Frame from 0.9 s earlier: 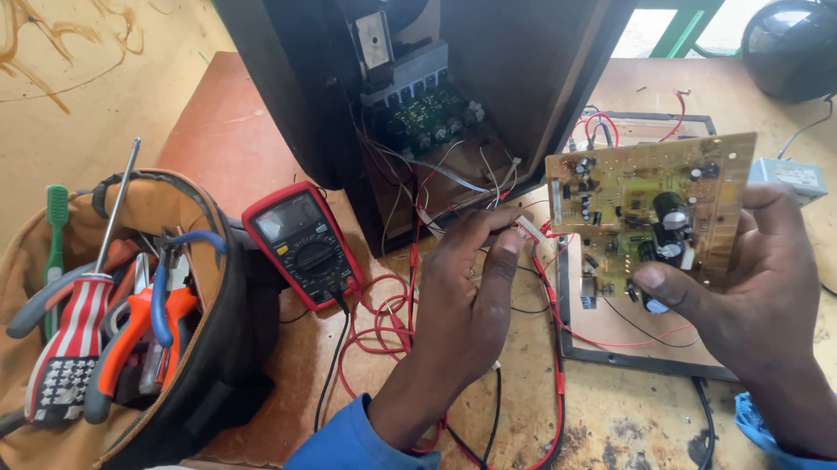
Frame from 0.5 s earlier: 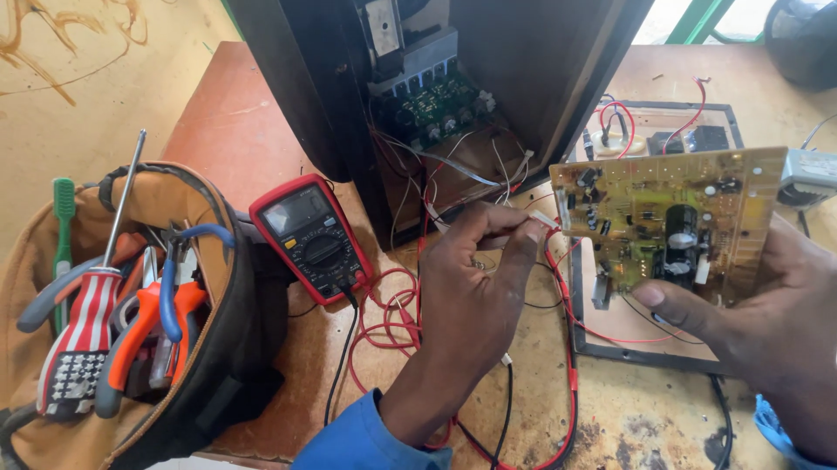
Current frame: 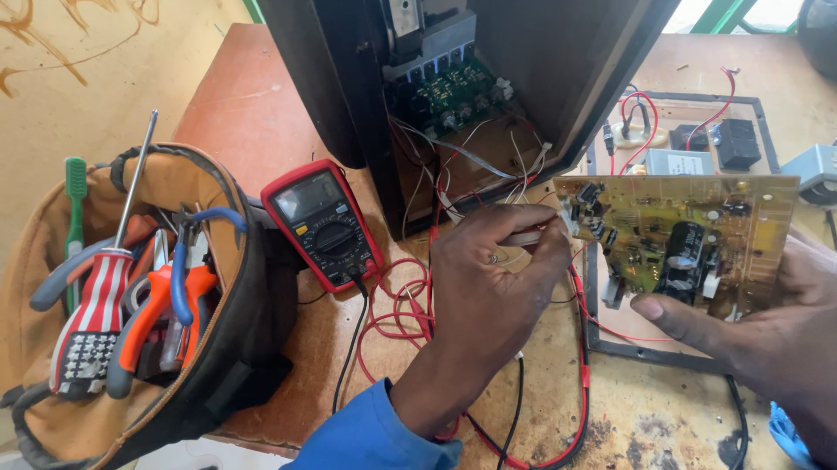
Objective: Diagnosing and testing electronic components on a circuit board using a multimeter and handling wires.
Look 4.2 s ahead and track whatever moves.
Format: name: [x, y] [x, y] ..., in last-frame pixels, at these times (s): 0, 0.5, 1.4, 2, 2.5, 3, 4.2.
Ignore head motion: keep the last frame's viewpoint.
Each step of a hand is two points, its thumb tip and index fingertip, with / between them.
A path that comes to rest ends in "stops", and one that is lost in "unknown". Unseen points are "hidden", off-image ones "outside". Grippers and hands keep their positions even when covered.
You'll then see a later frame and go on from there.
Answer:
yellow-brown circuit board: [677, 244] [679, 235] [695, 230] [681, 238] [669, 242] [657, 246] [651, 263]
ribbon cable with white connector: [562, 222] [551, 213] [554, 210] [555, 213] [549, 212] [544, 218] [543, 230]
left hand: [554, 231]/[562, 223] [545, 220]/[547, 223] [545, 218]/[542, 217] [553, 228]/[532, 210] [549, 226]/[529, 214] [545, 230]/[528, 202] [546, 244]/[539, 213]
right hand: [639, 302]/[675, 234] [639, 289]/[672, 228] [648, 283]/[680, 221] [634, 297]/[667, 237] [621, 304]/[645, 244] [626, 306]/[649, 240] [622, 327]/[645, 253]

